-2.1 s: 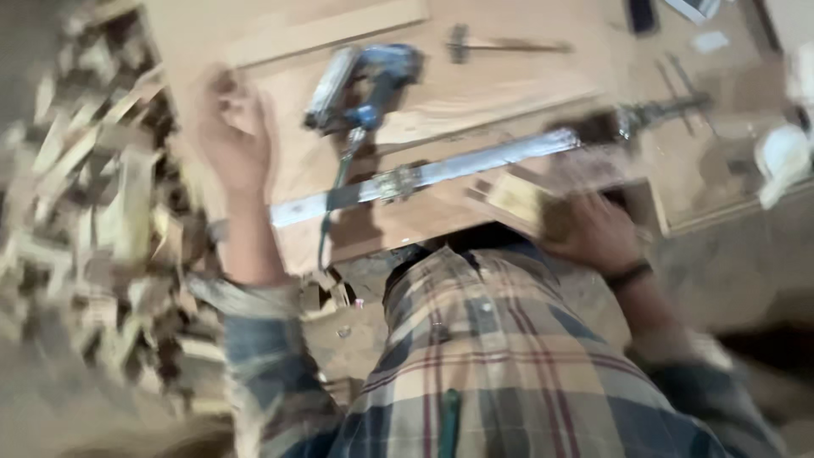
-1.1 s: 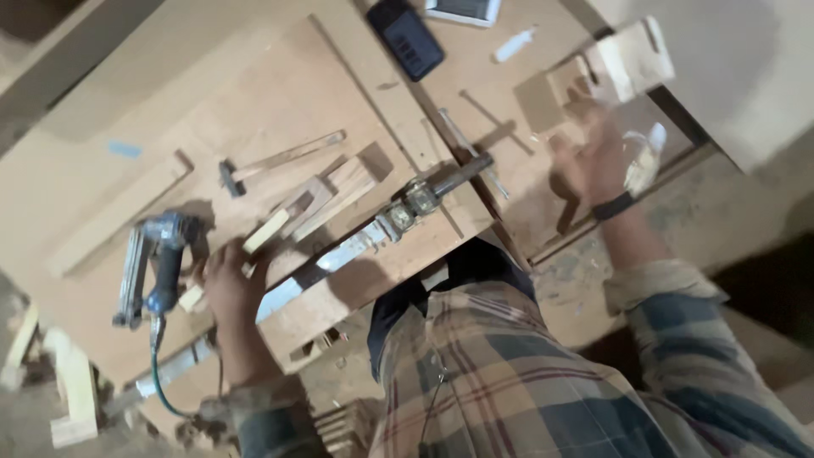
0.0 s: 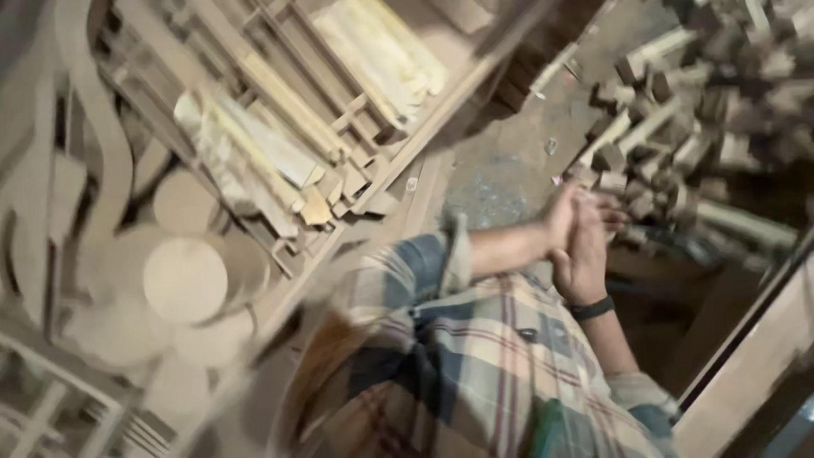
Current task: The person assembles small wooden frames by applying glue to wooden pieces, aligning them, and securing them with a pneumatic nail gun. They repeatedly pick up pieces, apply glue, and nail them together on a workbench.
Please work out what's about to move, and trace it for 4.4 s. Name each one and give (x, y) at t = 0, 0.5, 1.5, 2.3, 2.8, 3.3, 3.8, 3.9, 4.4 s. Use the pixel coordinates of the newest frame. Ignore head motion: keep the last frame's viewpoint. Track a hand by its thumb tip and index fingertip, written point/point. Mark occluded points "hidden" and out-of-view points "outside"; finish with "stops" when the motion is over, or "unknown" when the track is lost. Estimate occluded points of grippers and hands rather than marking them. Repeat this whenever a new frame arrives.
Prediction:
pale wooden plank: (362, 61) (362, 61) (357, 49) (466, 292) (523, 331) (496, 444) outside outside outside
bunch of yellowish wooden planks: (401, 45) (401, 45) (375, 23) (461, 313) (470, 325) (464, 441) outside outside outside
left hand: (588, 170)/(624, 205) (449, 55)/(494, 39) (430, 90)/(377, 90) (505, 265)/(492, 272) (509, 277)/(496, 282) (505, 373)/(512, 411) outside outside outside
right hand: (556, 253)/(583, 207) (473, 102)/(473, 20) (398, 58)/(401, 57) (370, 65)/(366, 48) (301, 26)/outside (467, 380)/(462, 390) outside outside outside

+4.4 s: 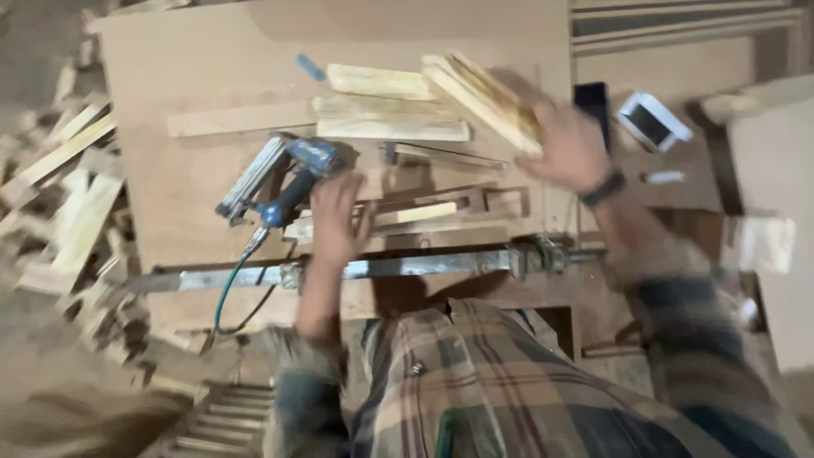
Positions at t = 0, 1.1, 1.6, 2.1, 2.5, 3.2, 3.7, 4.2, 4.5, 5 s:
slotted wooden block: (750, 242) (750, 242) (712, 242) (473, 315) (380, 288) (403, 265) (400, 254) (402, 257) (408, 299) (408, 289)
bunch of yellowish wooden planks: (483, 104) (399, 48) stops
left hand: (371, 207)/(363, 182) (381, 248)/(374, 228) (389, 238)/(385, 200) (435, 326)/(437, 254) (388, 320)/(359, 285) (402, 294)/(366, 254) (404, 284)/(365, 251) (407, 284)/(371, 253) (404, 320)/(388, 291) (404, 318)/(393, 283)
right hand: (518, 156)/(532, 110) (653, 267)/(678, 254) (688, 249)/(765, 223) (485, 345)/(455, 300) (418, 321)/(368, 323) (438, 288)/(442, 245) (425, 282)/(435, 245) (427, 282)/(431, 249) (429, 316)/(432, 289) (424, 313)/(427, 282)

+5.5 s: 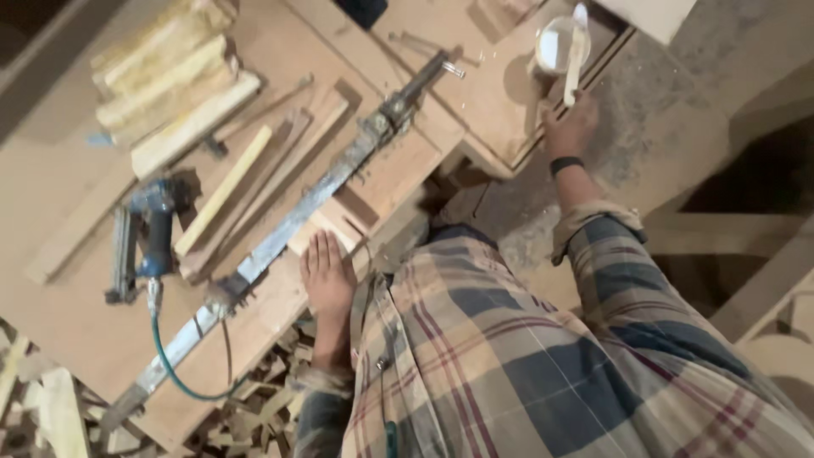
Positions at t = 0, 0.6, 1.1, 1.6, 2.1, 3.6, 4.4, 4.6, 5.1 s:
wooden glue spreader stick: (576, 55) (580, 81) (576, 67) (525, 139) (350, 276) (359, 271) (381, 275) (363, 272) (473, 197)
left hand: (344, 254)/(328, 231) (345, 262)/(321, 242) (348, 259)/(325, 237) (319, 233)/(293, 202) (328, 226)/(310, 197) (329, 222)/(316, 199) (319, 221)/(305, 202) (319, 221)/(304, 199) (320, 217)/(298, 191)
right hand: (536, 102)/(567, 83) (586, 95)/(583, 88) (582, 83)/(580, 79) (542, 173)/(532, 166) (381, 301)/(367, 282) (384, 307)/(375, 295) (400, 306)/(390, 282) (391, 297)/(377, 275) (485, 222)/(481, 210)

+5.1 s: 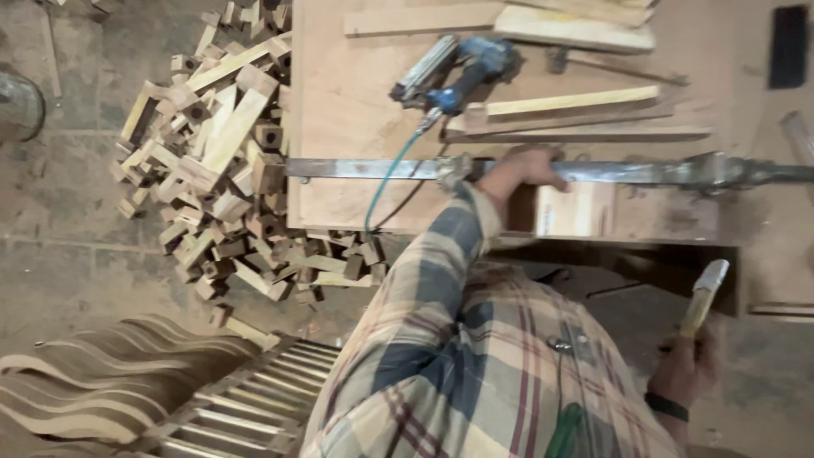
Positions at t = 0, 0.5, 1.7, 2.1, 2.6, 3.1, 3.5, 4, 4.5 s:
wooden glue spreader stick: (701, 303) outside (664, 284) (616, 255) (604, 246) (603, 243) (597, 267) (612, 280) (606, 258)
left hand: (574, 193)/(567, 157) (546, 193)/(529, 162) (571, 192)/(551, 166) (582, 193)/(564, 168) (582, 193)/(571, 170) (581, 193)/(570, 164) stops
right hand: (689, 331)/(692, 318) outside (672, 321)/(669, 305) (619, 286)/(621, 265) (601, 296)/(613, 267) (590, 288)/(612, 264) (591, 301)/(606, 277) (602, 301)/(608, 281) (602, 300)/(607, 276)

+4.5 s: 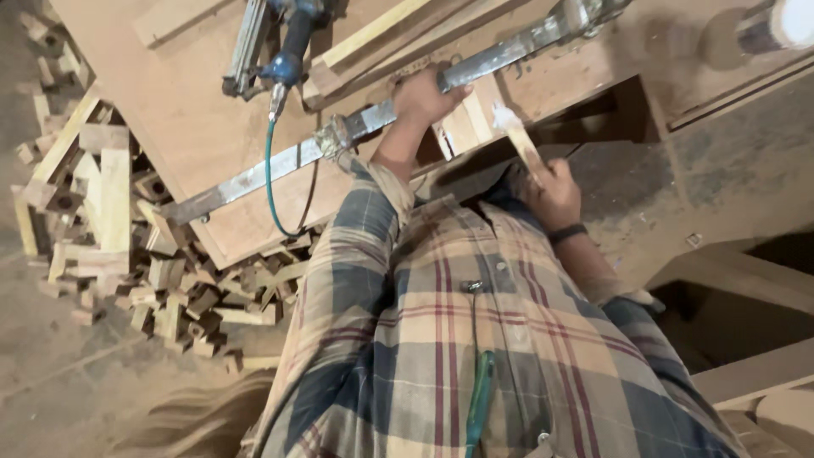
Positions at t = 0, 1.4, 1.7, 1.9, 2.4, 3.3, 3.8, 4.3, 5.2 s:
slotted wooden block: (468, 121) (468, 121) (468, 121) (468, 121) (468, 121) (468, 121) (468, 121) (463, 112) (456, 104)
wooden glue spreader stick: (521, 144) outside outside (813, 40) stops
pale wooden plank: outside outside outside outside outside outside outside (554, 88) (488, 117)
left hand: (470, 90)/(449, 64) (400, 115)/(379, 103) (373, 50)/(335, 14) (367, 42)/(338, 4) (361, 111)/(333, 89) (348, 91)/(326, 75) (402, 112)/(370, 92) (464, 160)/(435, 136) (464, 148)/(448, 142)
right hand: (539, 182)/(533, 159) outside (786, 24)/outside (624, 58)/(629, 36) (516, 38)/(506, 20) outside (579, 12)/outside (519, 124)/(520, 61) (470, 148)/(456, 109)

